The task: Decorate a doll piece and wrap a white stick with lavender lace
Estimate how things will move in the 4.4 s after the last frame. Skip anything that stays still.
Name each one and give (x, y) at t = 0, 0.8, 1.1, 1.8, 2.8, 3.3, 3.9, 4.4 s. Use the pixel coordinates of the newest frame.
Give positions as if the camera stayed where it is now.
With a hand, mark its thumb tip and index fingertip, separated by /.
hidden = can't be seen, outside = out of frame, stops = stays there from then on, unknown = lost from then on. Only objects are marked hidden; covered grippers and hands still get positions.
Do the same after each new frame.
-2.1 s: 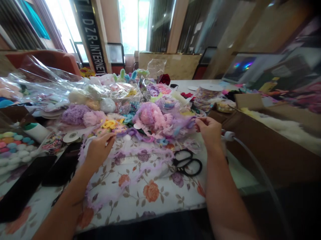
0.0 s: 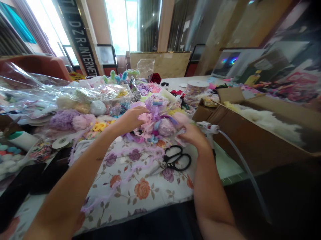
white pastel-print fabric piece: hidden (118, 142) (117, 141) (100, 136) (97, 128) (89, 128) (108, 136) (112, 138)
thin white cord: hidden hidden hidden (117, 143) (132, 136) (106, 143) (123, 157) (126, 144)
bunch of purple and pastel tulle: (161, 120) (142, 120) stops
left hand: (146, 120)/(151, 113) (112, 142)/(120, 134) (114, 146)/(118, 139) (95, 131)/(96, 134) (92, 133)/(90, 129) (87, 133)/(84, 131) (105, 139)/(101, 138) (110, 142)/(107, 139)
right hand: (178, 135)/(179, 131) (117, 136)/(120, 132) (117, 139)/(121, 133) (121, 148)/(125, 152) (141, 131)/(138, 134) (106, 145)/(109, 151) (137, 147)/(143, 153) (129, 143)/(134, 148)

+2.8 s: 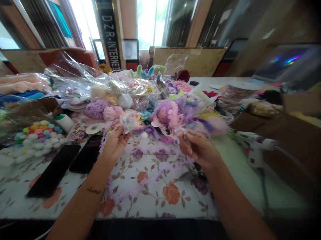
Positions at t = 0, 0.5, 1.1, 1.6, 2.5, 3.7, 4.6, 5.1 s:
white pastel-print fabric piece: (129, 122) (122, 121) (138, 132) (143, 135) (143, 140) stops
thin white cord: (168, 137) (140, 139) (152, 156) (158, 143) (171, 132) (141, 137) (136, 146) (86, 111)
left hand: (123, 126)/(123, 122) (118, 126)/(116, 122) (134, 134)/(131, 132) (140, 138)/(136, 135) (139, 134)/(139, 130) (129, 126)/(134, 126) (123, 121)/(124, 118) (80, 95)/(80, 95)
right hand: (183, 133)/(177, 136) (147, 143)/(147, 149) (169, 149)/(174, 156) (165, 143)/(167, 149) (178, 118)/(174, 121) (151, 148)/(154, 153) (154, 160)/(152, 163) (152, 161)/(149, 166)

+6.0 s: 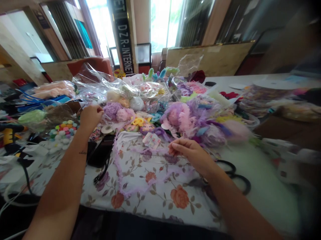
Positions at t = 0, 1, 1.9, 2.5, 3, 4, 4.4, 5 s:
white pastel-print fabric piece: (151, 141) (157, 142) (171, 137) (169, 143) (171, 140) (175, 138) (183, 134) (213, 130)
thin white cord: hidden hidden hidden hidden hidden (161, 136) (157, 138) (168, 137)
left hand: (103, 112)/(103, 112) (151, 143)/(150, 146) (166, 139)/(163, 134) (162, 142)/(158, 133) (167, 145)/(163, 139) (147, 131)/(145, 134) (135, 125)/(133, 129) (118, 120)/(128, 126)
right hand: (172, 144)/(170, 149) (174, 155)/(172, 159) (170, 144)/(168, 144) (179, 138)/(175, 131) (170, 144)/(173, 150) (179, 136)/(178, 137) (193, 130)/(191, 135) (228, 125)/(225, 130)

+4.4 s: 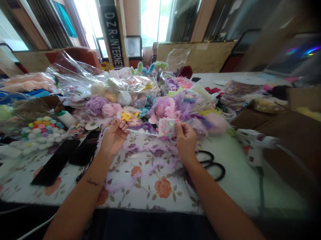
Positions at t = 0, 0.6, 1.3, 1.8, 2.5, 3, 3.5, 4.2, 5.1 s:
lavender lace trim: (145, 149) (145, 149) (145, 149) (145, 149) (145, 149) (145, 149) (145, 149) (149, 144) (142, 142)
white pastel-print fabric piece: (168, 127) (195, 122) (214, 122) (204, 111) (145, 118) stops
thin white cord: (142, 132) (152, 130) (157, 129) (154, 146) (121, 130) (147, 138) (138, 139) (147, 158) (147, 158)
left hand: (120, 120)/(117, 124) (101, 115)/(112, 121) (90, 120)/(102, 125) (97, 115)/(108, 121) (106, 116)/(116, 121) (129, 129)/(131, 134) (125, 134)/(125, 133) (146, 145)/(146, 148) (130, 139)/(130, 138)
right hand: (177, 123)/(175, 128) (208, 117)/(205, 122) (229, 118)/(226, 124) (217, 107)/(214, 113) (136, 125)/(135, 115) (166, 134)/(168, 137) (158, 140)/(158, 142) (151, 144)/(152, 150) (157, 146)/(160, 153)

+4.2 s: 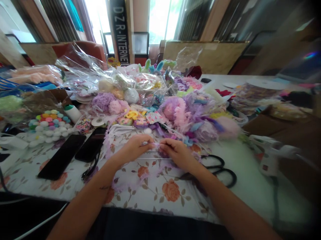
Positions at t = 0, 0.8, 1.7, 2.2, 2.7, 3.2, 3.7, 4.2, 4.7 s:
lavender lace trim: (156, 145) (149, 142) (161, 145) (154, 140) (149, 153) (163, 147) (154, 148) (148, 149) (154, 150)
left hand: (155, 146)/(154, 148) (138, 138)/(137, 137) (158, 149)/(158, 150) (141, 138)/(140, 141) (138, 151)/(134, 155) (161, 147)/(163, 148) (139, 142)/(141, 140) (127, 144)/(129, 142) (144, 148)/(145, 150)
right hand: (160, 145)/(161, 151) (165, 147)/(169, 154) (168, 142)/(169, 150) (170, 141)/(171, 148) (163, 149)/(164, 153) (166, 146)/(167, 153) (166, 146)/(173, 154) (165, 147)/(164, 150) (165, 145)/(162, 148)

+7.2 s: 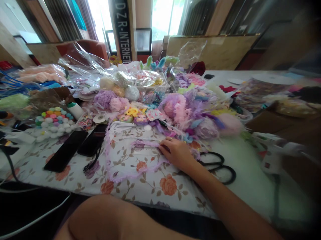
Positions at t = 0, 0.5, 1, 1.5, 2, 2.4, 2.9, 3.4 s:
lavender lace trim: (146, 144) (145, 144) (138, 144) (138, 144) (138, 144) (138, 144) (143, 142) (143, 142)
right hand: (160, 146)/(162, 148) (161, 144)/(162, 144) (163, 138)/(162, 140) (151, 137)/(150, 140) (153, 132)/(152, 134) (156, 132)/(154, 134) (162, 137)/(161, 141) (161, 141)/(160, 143)

